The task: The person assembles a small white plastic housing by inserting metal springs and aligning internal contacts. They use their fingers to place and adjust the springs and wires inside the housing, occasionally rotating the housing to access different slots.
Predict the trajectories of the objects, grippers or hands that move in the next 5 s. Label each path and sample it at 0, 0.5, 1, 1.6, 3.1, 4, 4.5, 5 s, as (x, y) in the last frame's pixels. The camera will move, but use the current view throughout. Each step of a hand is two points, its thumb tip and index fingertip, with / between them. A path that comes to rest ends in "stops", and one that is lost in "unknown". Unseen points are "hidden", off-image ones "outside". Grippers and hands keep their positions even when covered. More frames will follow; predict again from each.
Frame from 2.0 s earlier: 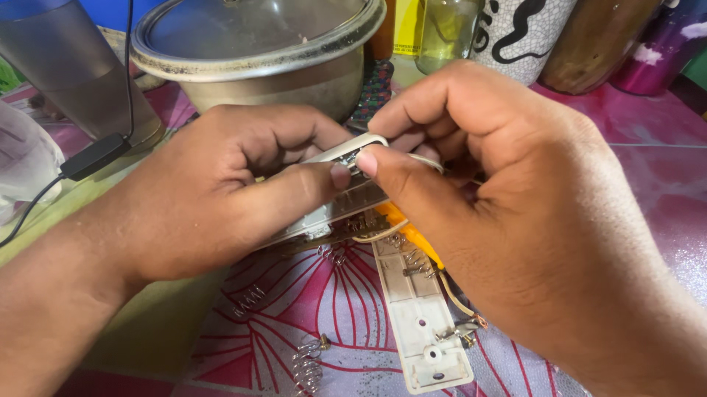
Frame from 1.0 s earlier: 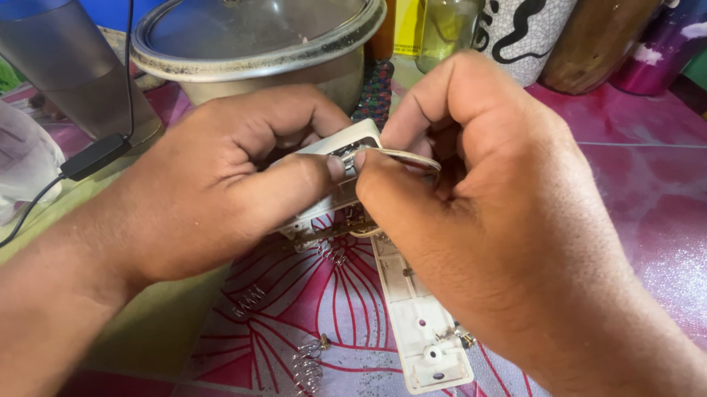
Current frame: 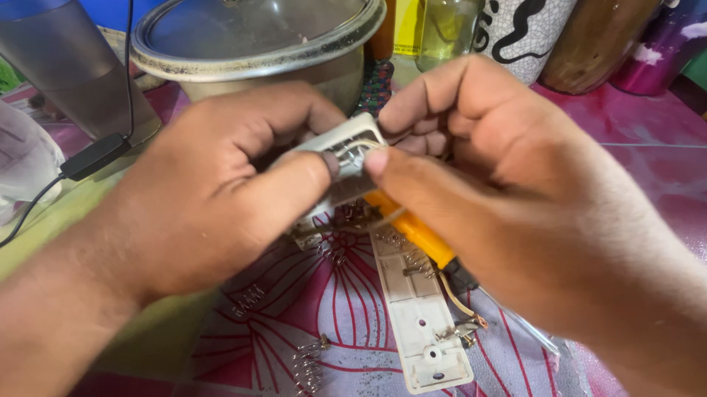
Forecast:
white plastic socket housing: (331, 182) (315, 185) (307, 185) (298, 194) (292, 202) (279, 181) (287, 174) (296, 168)
small metal coil spring: (331, 254) (331, 254) (331, 254) (331, 254) (331, 254) (331, 254) (331, 254) (340, 231)
cream wire with brass contact strip: (392, 216) (398, 191) (403, 178) (398, 188) (383, 211) (382, 118) (391, 143) (397, 130)
left hand: (341, 166)/(341, 173) (305, 153)/(333, 161) (307, 150)/(348, 152) (283, 105)/(350, 142) (292, 126)/(347, 173) (272, 105)/(310, 134) (282, 101)/(309, 132) (294, 101)/(331, 127)
right hand: (389, 166)/(391, 137) (416, 140)/(395, 137) (429, 124)/(400, 100) (404, 141)/(401, 90) (374, 174)/(379, 106) (344, 250)/(348, 230) (344, 287)/(359, 257) (350, 257)/(361, 233)

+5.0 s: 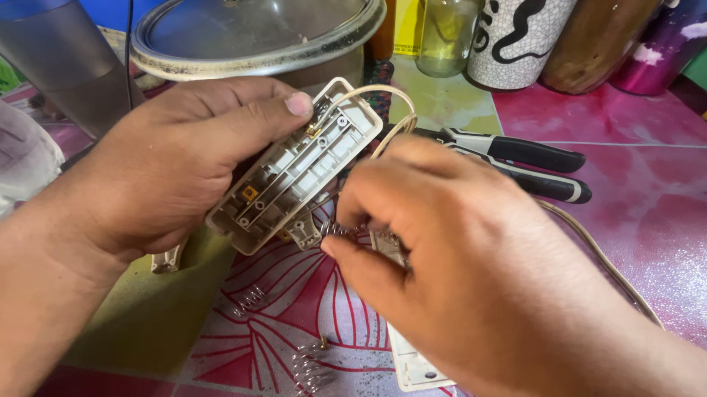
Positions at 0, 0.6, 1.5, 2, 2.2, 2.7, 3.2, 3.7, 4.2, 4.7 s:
white plastic socket housing: (295, 168) (303, 170) (312, 199) (314, 200) (317, 201) (317, 203) (315, 195) stops
small metal coil spring: (338, 230) (390, 149) (352, 150) (349, 152) (345, 159) (334, 172) (337, 166) (341, 167) (342, 170) hidden
cream wire with brass contact strip: (395, 130) (361, 182) (387, 248) (388, 251) (388, 252) (320, 253) (391, 248) (348, 245) (370, 242) (365, 240)
left hand: (293, 101)/(330, 127) (300, 114)/(344, 131) (309, 154)/(342, 154) (313, 152)/(336, 158) (310, 151)/(338, 160) (307, 151)/(341, 163) (306, 139)/(340, 156) stops
right hand: (348, 256)/(359, 232) (378, 156)/(406, 141) (365, 162)/(374, 142) (361, 173)/(365, 157) (357, 173)/(361, 158) (349, 189)/(356, 168) (356, 176)/(355, 150) (342, 198)/(344, 158) (342, 192)/(341, 161) (343, 154)/(347, 157)

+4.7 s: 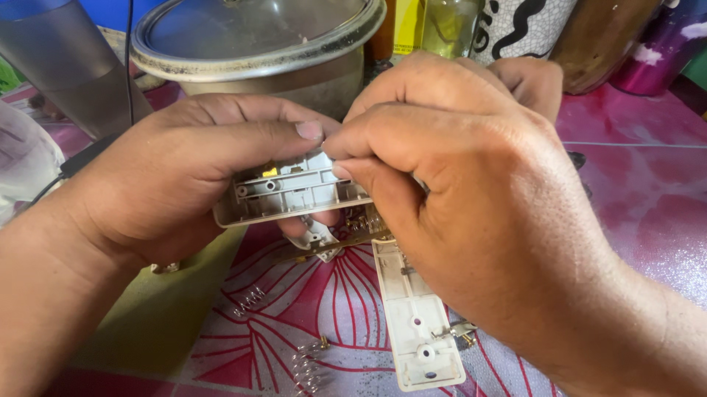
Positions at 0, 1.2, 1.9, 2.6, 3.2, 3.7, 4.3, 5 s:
white plastic socket housing: (314, 187) (315, 179) (321, 172) (319, 177) (317, 180) (317, 179) (316, 185) (317, 186)
small metal coil spring: hidden hidden (417, 71) (393, 94) (389, 100) (390, 98) (334, 164) (334, 169)
cream wire with brass contact strip: (365, 238) (364, 236) (429, 228) (423, 236) (420, 237) (420, 238) (348, 249) (349, 249)
left hand: (301, 133)/(341, 150) (300, 121)/(325, 139) (296, 127)/(335, 132) (295, 139)/(333, 134) (295, 135)/(335, 136) (286, 122)/(341, 137) (279, 136)/(338, 141) (286, 132)/(345, 147)
right hand: (341, 152)/(345, 155) (342, 149)/(341, 149) (431, 88)/(447, 59) (396, 114)/(407, 67) (392, 119)/(403, 75) (396, 121)/(403, 72) (336, 190)/(325, 134) (331, 191)/(335, 168)

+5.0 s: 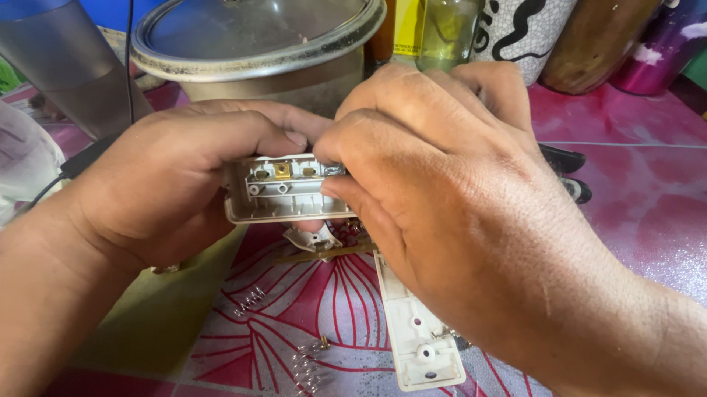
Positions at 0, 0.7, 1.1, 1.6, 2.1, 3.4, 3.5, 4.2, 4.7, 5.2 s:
white plastic socket housing: (316, 187) (314, 180) (308, 170) (310, 167) (310, 173) (312, 165) (312, 163) (319, 160) (317, 155) (323, 172)
small metal coil spring: (334, 170) hidden hidden hidden (324, 151) hidden hidden hidden hidden (349, 150)
cream wire with brass contact strip: (348, 250) (348, 249) (347, 249) (347, 248) (345, 252) (357, 239) (357, 239) (361, 234) (364, 231) (393, 241)
left hand: (285, 133)/(344, 148) (286, 125)/(348, 139) (284, 125)/(352, 128) (282, 119)/(338, 114) (285, 123)/(340, 130) (274, 117)/(328, 117) (271, 112)/(325, 112) (286, 107)/(341, 121) (282, 107)/(339, 113) (285, 129)/(323, 127)
right hand: (330, 193)/(334, 169) (347, 172)/(341, 175) (342, 166)/(326, 153) (340, 168)/(333, 152) (331, 152)/(319, 120) (363, 163)/(344, 141) (359, 159)/(340, 134) (367, 152)/(359, 143) (363, 134)/(349, 120) (356, 164)/(371, 149)

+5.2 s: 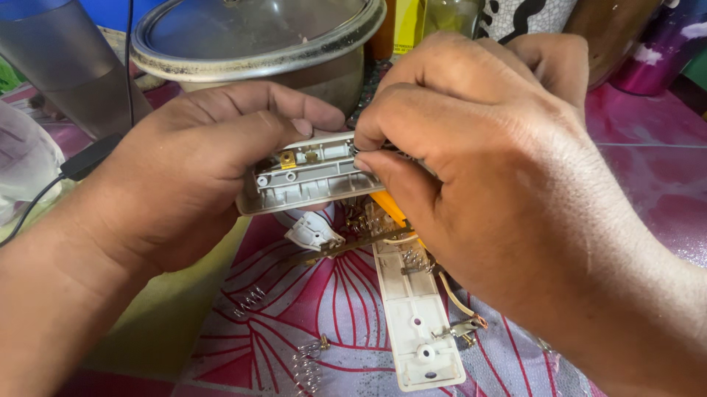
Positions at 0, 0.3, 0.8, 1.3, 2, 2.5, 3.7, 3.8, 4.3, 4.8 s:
white plastic socket housing: (328, 171) (325, 168) (329, 165) (334, 157) (325, 134) (326, 124) (332, 121) (334, 123) (340, 127) (340, 127)
small metal coil spring: (356, 149) (355, 148) (353, 147) (352, 149) (349, 135) (350, 129) (355, 129) (357, 131) (363, 138) (360, 131)
cream wire with brass contact strip: (398, 240) (375, 236) (395, 249) (406, 252) (430, 230) (418, 229) (424, 227) (423, 230) (422, 240) (414, 242)
left hand: (290, 127)/(328, 126) (284, 120)/(322, 118) (297, 116)/(328, 117) (331, 166)/(336, 128) (327, 150)/(322, 109) (328, 138)/(321, 97) (336, 140)/(327, 99) (340, 144)/(331, 103) (352, 150)/(339, 113) (354, 148)/(337, 112)
right hand: (362, 162)/(378, 148) (357, 163)/(369, 154) (364, 155)/(376, 145) (366, 175)/(386, 135) (449, 56)/(451, 57) (383, 131)/(395, 175) (382, 123)/(364, 143) (383, 129)/(366, 148) (388, 130)/(405, 113) (382, 127)/(392, 116)

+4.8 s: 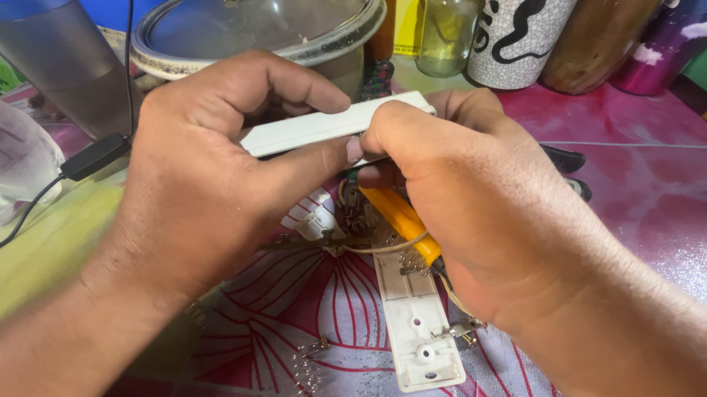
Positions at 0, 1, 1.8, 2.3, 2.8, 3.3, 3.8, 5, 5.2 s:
white plastic socket housing: (337, 127) (327, 117) (332, 120) (332, 122) (330, 138) (335, 142) stops
small metal coil spring: (357, 131) (351, 118) hidden hidden (346, 121) (354, 127) hidden (351, 128) (348, 125)
cream wire with brass contact strip: (411, 243) (397, 236) (397, 241) (395, 242) (398, 240) (401, 245) (398, 245) (402, 247) (398, 243)
left hand: (350, 148)/(334, 112) (334, 129)/(321, 97) (332, 129)/(327, 102) (332, 138)/(328, 104) (318, 136)/(324, 106) (320, 141)/(330, 114) (314, 139)/(329, 113) (319, 146)/(331, 115) (310, 138)/(322, 106)
right hand: (379, 127)/(389, 115) (362, 132)/(400, 100) (374, 122)/(400, 100) (374, 122)/(411, 106) (361, 134)/(368, 129) (376, 136)/(376, 127) (366, 127)/(370, 125) (371, 139)/(371, 132) (357, 152)/(371, 135)

